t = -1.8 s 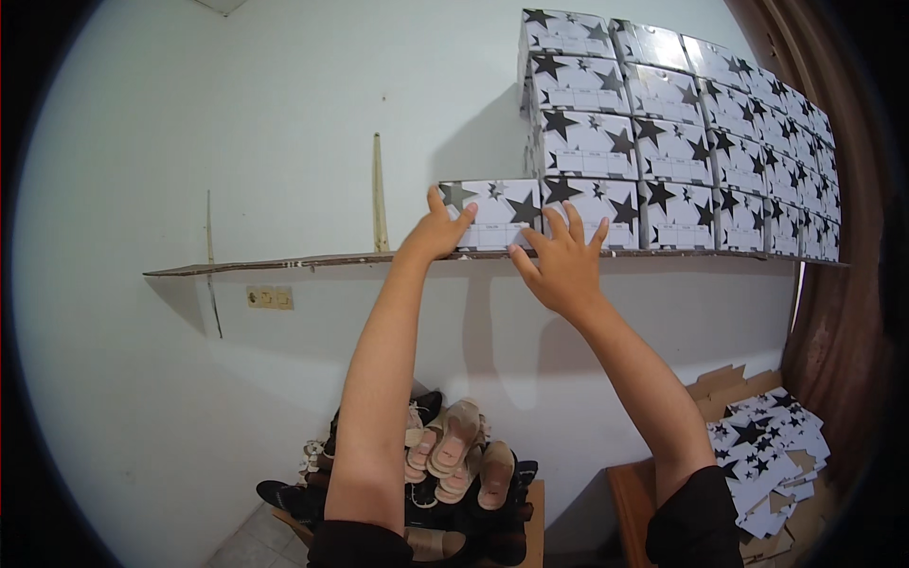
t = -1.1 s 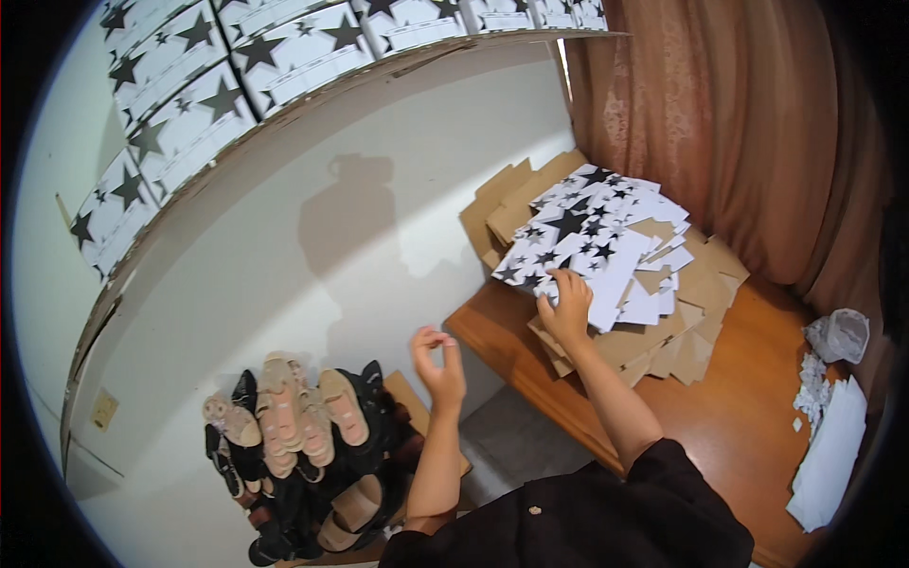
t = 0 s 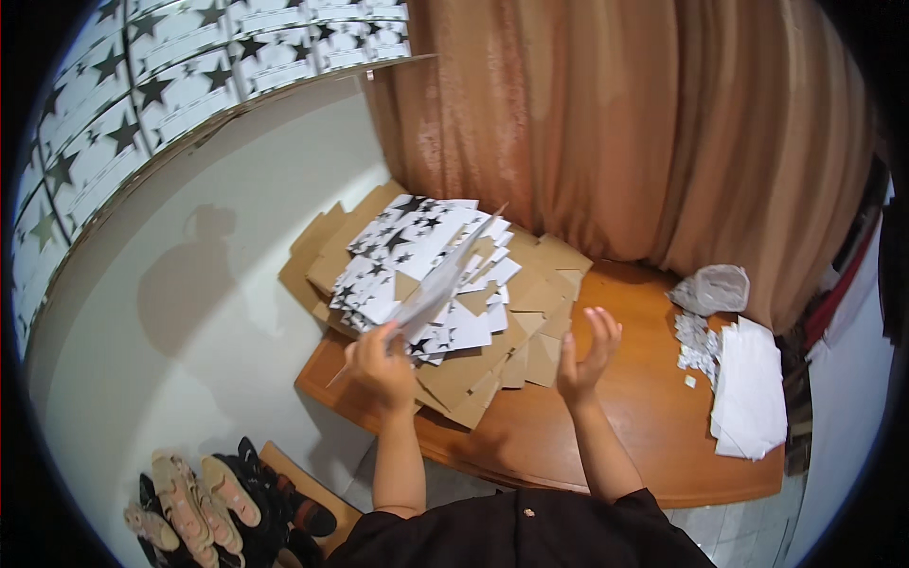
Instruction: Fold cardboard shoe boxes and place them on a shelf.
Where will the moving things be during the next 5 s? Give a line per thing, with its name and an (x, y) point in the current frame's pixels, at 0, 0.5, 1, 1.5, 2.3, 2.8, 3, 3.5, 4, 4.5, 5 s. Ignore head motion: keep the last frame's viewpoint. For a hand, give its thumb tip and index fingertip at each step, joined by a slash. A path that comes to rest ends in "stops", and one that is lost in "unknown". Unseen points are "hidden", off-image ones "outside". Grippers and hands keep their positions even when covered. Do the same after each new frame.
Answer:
foldable star-patterned cardboard shoe box: (426, 295) (606, 330) (608, 390) (624, 392) (610, 412) (598, 405) (601, 412) (600, 418) (588, 417) (613, 429) (611, 432)
left hand: (397, 332)/(394, 326) (469, 328)/(472, 324) (526, 345)/(556, 353) (599, 443)/(606, 381) (517, 402)/(519, 411) (524, 416)/(533, 420) (521, 399)/(536, 409) (516, 385)/(538, 383) (528, 365)/(548, 374) (540, 375)/(545, 392) (522, 372)/(534, 380)
right hand: (568, 338)/(586, 313) (724, 393)/(736, 379) (682, 407)/(671, 395) (647, 412)/(657, 391) (652, 453)/(676, 422) (682, 433)/(674, 426) (676, 416)/(659, 425) (648, 418)/(635, 419) (655, 415)/(634, 431) (656, 415)/(640, 423) (664, 432)/(656, 429)

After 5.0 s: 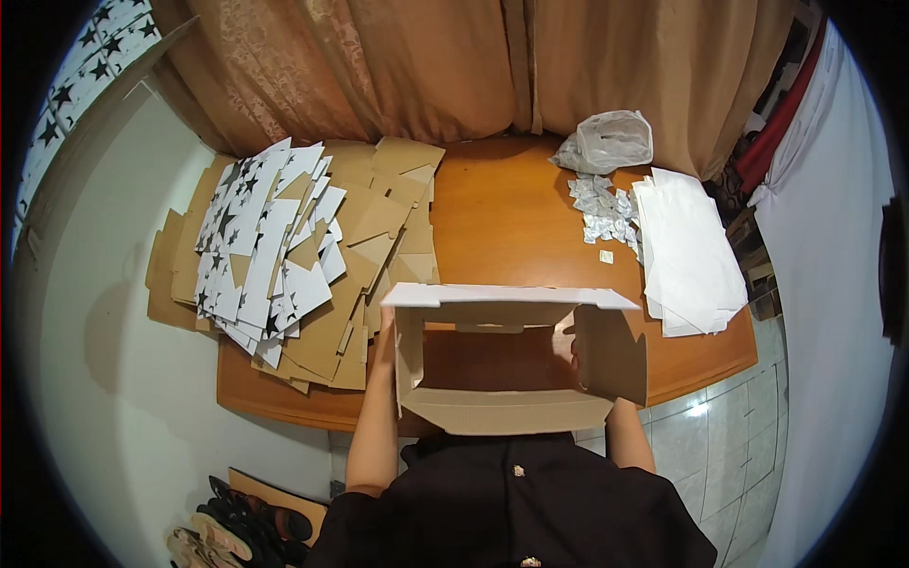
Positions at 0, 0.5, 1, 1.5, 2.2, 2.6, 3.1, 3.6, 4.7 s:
foldable star-patterned cardboard shoe box: (511, 355) (509, 331) (512, 333) (505, 332) (504, 335) (501, 337) (503, 337) (504, 335) (497, 307)
left hand: (397, 303)/(417, 305) (414, 315)/(431, 321) (421, 313)/(421, 325) (402, 294)/(391, 280) (457, 346)/(466, 331) (359, 336)/(355, 312) (455, 350)/(412, 311) (426, 350)/(415, 329) (417, 354)/(416, 344)
right hand: (585, 336)/(576, 331) (575, 318)/(578, 322) (608, 302)/(609, 290) (594, 348)/(602, 300) (592, 324)/(574, 313) (558, 352)/(572, 295) (581, 330)/(588, 308) (560, 370)/(564, 349) (558, 346)/(553, 330)

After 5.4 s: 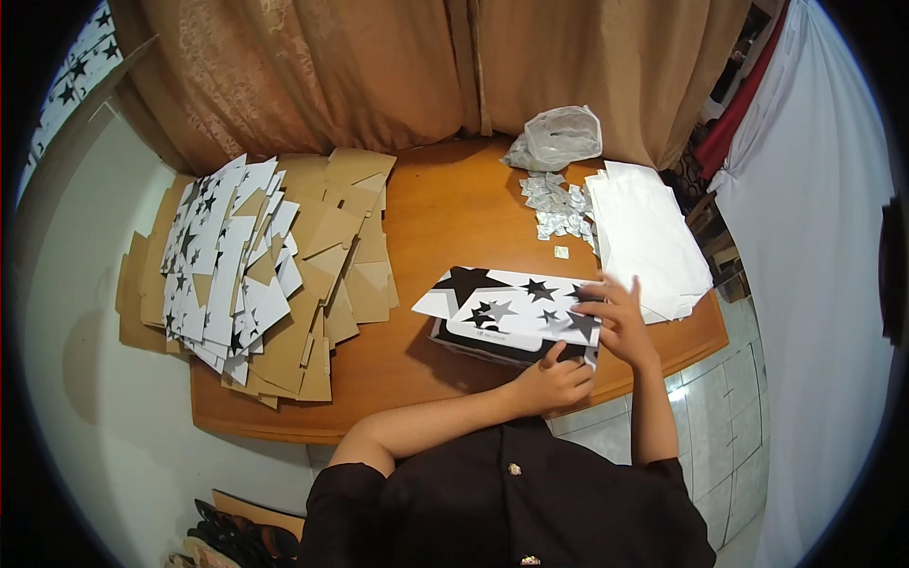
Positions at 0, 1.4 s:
left hand: (577, 380)/(586, 378) (460, 364)/(459, 353)
right hand: (596, 322)/(587, 297) (549, 381)/(544, 372)

